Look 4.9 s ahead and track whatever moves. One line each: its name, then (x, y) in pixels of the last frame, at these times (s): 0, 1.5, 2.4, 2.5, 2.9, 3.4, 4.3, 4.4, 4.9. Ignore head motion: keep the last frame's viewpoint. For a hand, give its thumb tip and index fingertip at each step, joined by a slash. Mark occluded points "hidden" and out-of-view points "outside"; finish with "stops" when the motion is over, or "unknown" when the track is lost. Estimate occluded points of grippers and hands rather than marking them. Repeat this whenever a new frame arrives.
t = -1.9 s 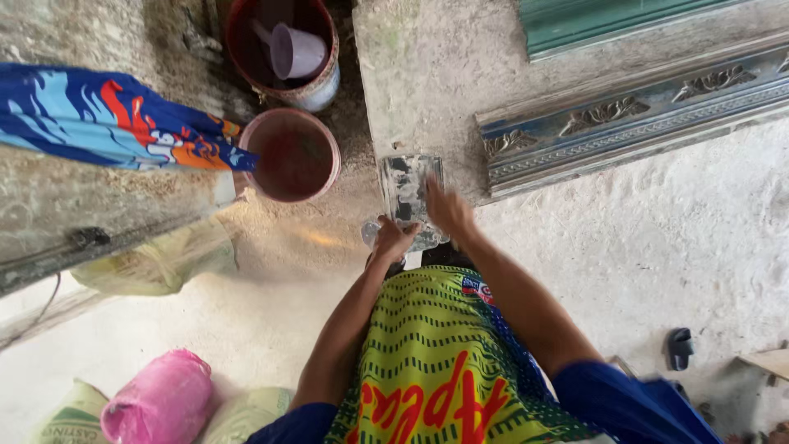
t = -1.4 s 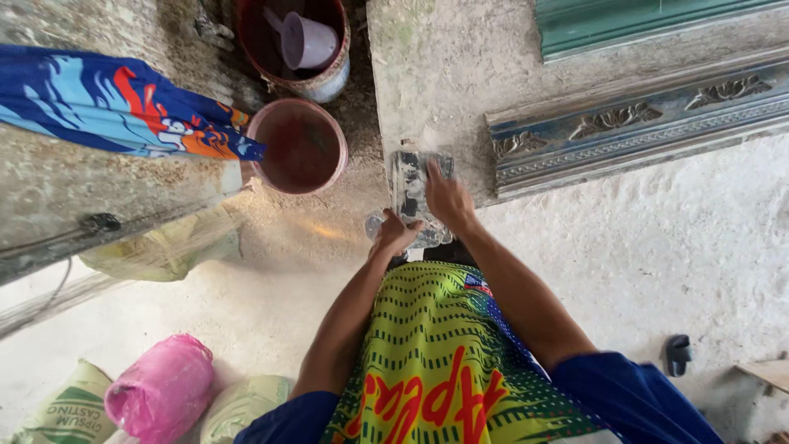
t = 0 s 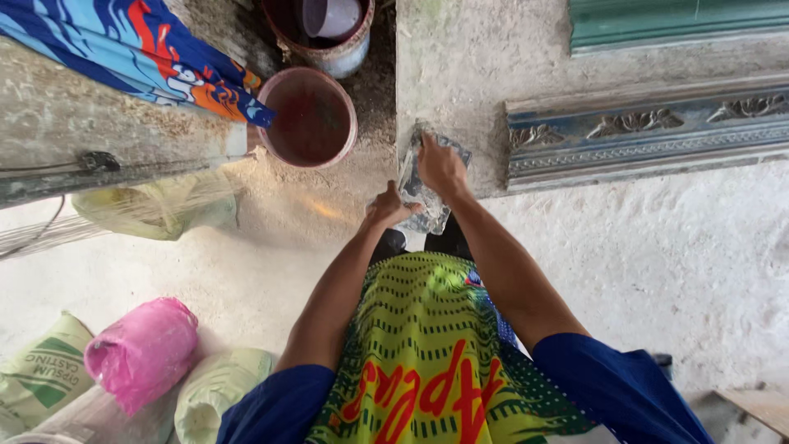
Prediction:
plaster-stained rectangular metal plate: (432, 183) (421, 189) (419, 172) (417, 178) (412, 184) (402, 177) (413, 195) stops
small dark scraper: (423, 133) (457, 185) (441, 135) (446, 175) (434, 146) (422, 137) (429, 150) (431, 185) (446, 203)
left hand: (425, 208)/(386, 177) (405, 142)/(413, 131) (409, 172)/(398, 106) (407, 182)/(401, 115) (402, 176)/(393, 114) (400, 180)/(382, 117) (410, 194)/(399, 132) stops
right hand: (420, 162)/(427, 134) (457, 209)/(451, 186) (437, 158)/(441, 145) (441, 198)/(451, 166) (437, 162)/(430, 129) (419, 156)/(417, 134) (427, 186)/(432, 165) (430, 211)/(435, 179) (438, 204)/(443, 178)

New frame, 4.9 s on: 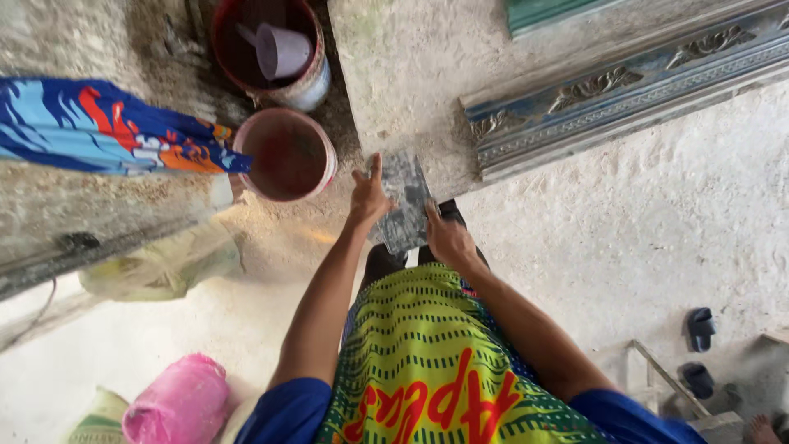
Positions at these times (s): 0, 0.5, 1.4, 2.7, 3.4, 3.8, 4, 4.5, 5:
small dark scraper: (430, 206) (426, 191) (429, 177) (396, 164) (387, 174) (384, 172) (403, 207) (388, 178) (405, 213)
left hand: (397, 206)/(373, 148) (393, 206)/(371, 150) (386, 193)/(346, 162) (399, 210)/(356, 169) (403, 209)/(356, 177) (391, 208)/(363, 172) (392, 210)/(362, 197) (390, 207)/(369, 208) (379, 211)/(366, 198)
right hand: (423, 209)/(422, 182) (421, 207)/(424, 176) (435, 208)/(435, 189) (409, 200)/(406, 179) (396, 201)/(393, 182) (393, 197)/(385, 175) (396, 209)/(393, 183) (386, 192)/(384, 162) (405, 224)/(404, 200)

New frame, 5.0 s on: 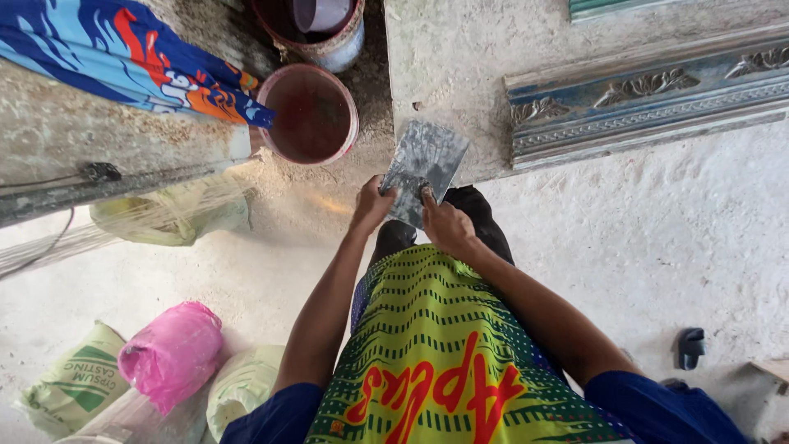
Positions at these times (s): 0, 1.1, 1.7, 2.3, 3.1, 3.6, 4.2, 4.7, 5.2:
plaster-stained rectangular metal plate: (422, 173) (400, 170) (408, 72) (432, 139) (426, 161) (425, 159) (426, 150) (423, 148) (442, 168)
small dark scraper: (425, 191) (465, 80) (505, 157) (469, 154) (457, 169) (450, 122) (443, 184) (437, 129) (453, 165)
left hand: (399, 186)/(387, 171) (383, 203)/(381, 190) (388, 95)/(377, 89) (423, 180)/(385, 146) (431, 198)/(392, 154) (430, 197)/(390, 155) (431, 193)/(390, 147) (434, 186)/(391, 141) (434, 193)/(403, 146)
right hand: (424, 203)/(426, 178) (464, 106)/(470, 82) (497, 181)/(510, 160) (462, 171)/(470, 148) (453, 181)/(458, 160) (451, 158)/(456, 145) (443, 184)/(446, 158) (433, 149)/(439, 119) (448, 198)/(455, 173)

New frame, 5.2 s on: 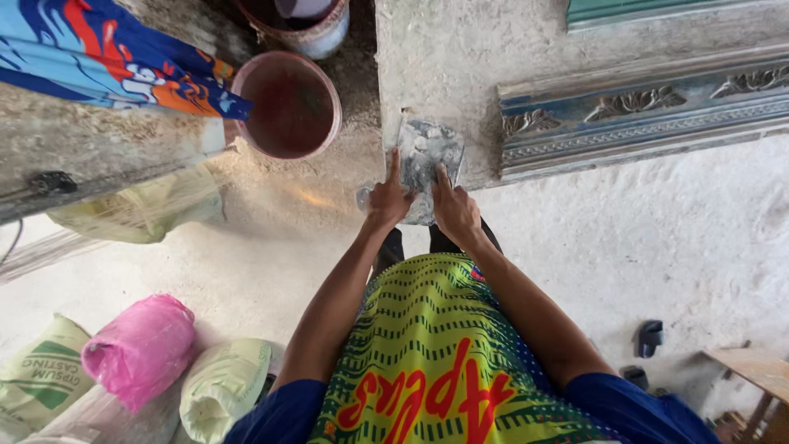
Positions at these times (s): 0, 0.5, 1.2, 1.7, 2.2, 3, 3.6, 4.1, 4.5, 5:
plaster-stained rectangular metal plate: (428, 170) (425, 170) (425, 163) (425, 165) (423, 168) (417, 174) (415, 176) (407, 191) (409, 157) (419, 169)
small dark scraper: (440, 169) (436, 192) (425, 183) (410, 146) (398, 123) (445, 169) (450, 137) (469, 189) (449, 66) (447, 147)
left hand: (419, 195)/(389, 146) (418, 195)/(391, 147) (415, 188)/(387, 141) (417, 190)/(370, 148) (416, 189)/(360, 153) (415, 196)/(362, 168) (418, 195)/(362, 168) (402, 218)/(365, 218) (391, 182)/(383, 194) (418, 204)/(416, 215)
right hand: (434, 202)/(441, 177) (431, 181)/(435, 154) (418, 180)/(421, 154) (410, 170)/(410, 148) (400, 150)/(402, 134) (439, 178)/(446, 154) (445, 149)/(448, 135) (447, 196)/(466, 163) (446, 103)/(467, 57) (445, 153)/(450, 141)

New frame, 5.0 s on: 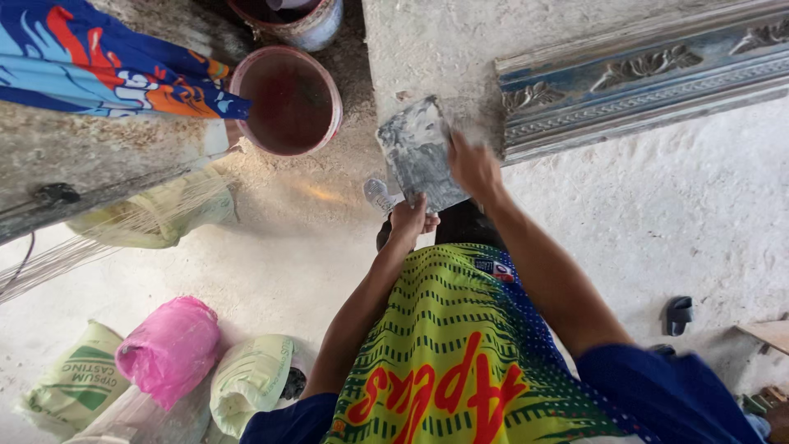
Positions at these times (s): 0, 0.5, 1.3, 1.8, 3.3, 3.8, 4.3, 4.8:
plaster-stained rectangular metal plate: (423, 155) (425, 158) (427, 157) (424, 159) (420, 162) (390, 175) (389, 172) (400, 159)
small dark scraper: (449, 131) (438, 112) (428, 117) (430, 156) (403, 111) (380, 152) (396, 112) (416, 109)
left hand: (423, 192)/(423, 203) (424, 191)/(426, 200) (424, 190)/(426, 200) (423, 190)/(424, 202) (409, 195)/(407, 208) (371, 177)/(360, 161) (384, 164)/(375, 145) (399, 153)/(389, 139)
right hand: (447, 137)/(452, 124) (436, 141)/(440, 132) (428, 153)/(435, 136) (425, 165)/(429, 140) (402, 137)/(411, 119) (397, 155)/(400, 157) (423, 127)/(419, 132) (435, 137)/(426, 130)

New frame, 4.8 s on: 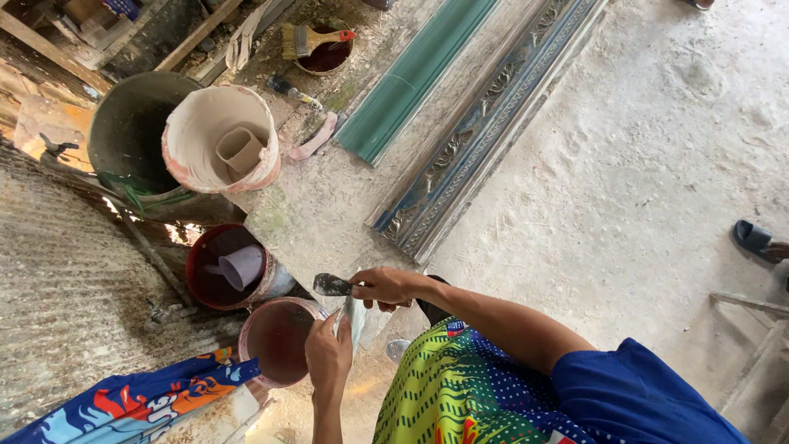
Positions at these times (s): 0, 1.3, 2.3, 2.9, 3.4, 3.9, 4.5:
plaster-stained rectangular metal plate: (351, 321) (352, 302) (370, 313) (359, 320) (350, 300) (366, 305) (372, 300)
small dark scraper: (333, 285) (367, 255) (397, 323) (381, 268) (365, 255) (383, 298) (357, 268)
left hand: (345, 318)/(336, 314) (349, 316)/(343, 312) (340, 340)/(352, 337) (323, 335)/(328, 332) (307, 320)/(320, 322) (374, 322)/(339, 325) (378, 320)/(345, 319)
right hand: (355, 291)/(352, 290) (378, 273)/(384, 276) (397, 318)/(399, 311) (396, 286)/(400, 274) (354, 273)/(370, 262) (397, 314)/(379, 290) (383, 288)/(373, 278)

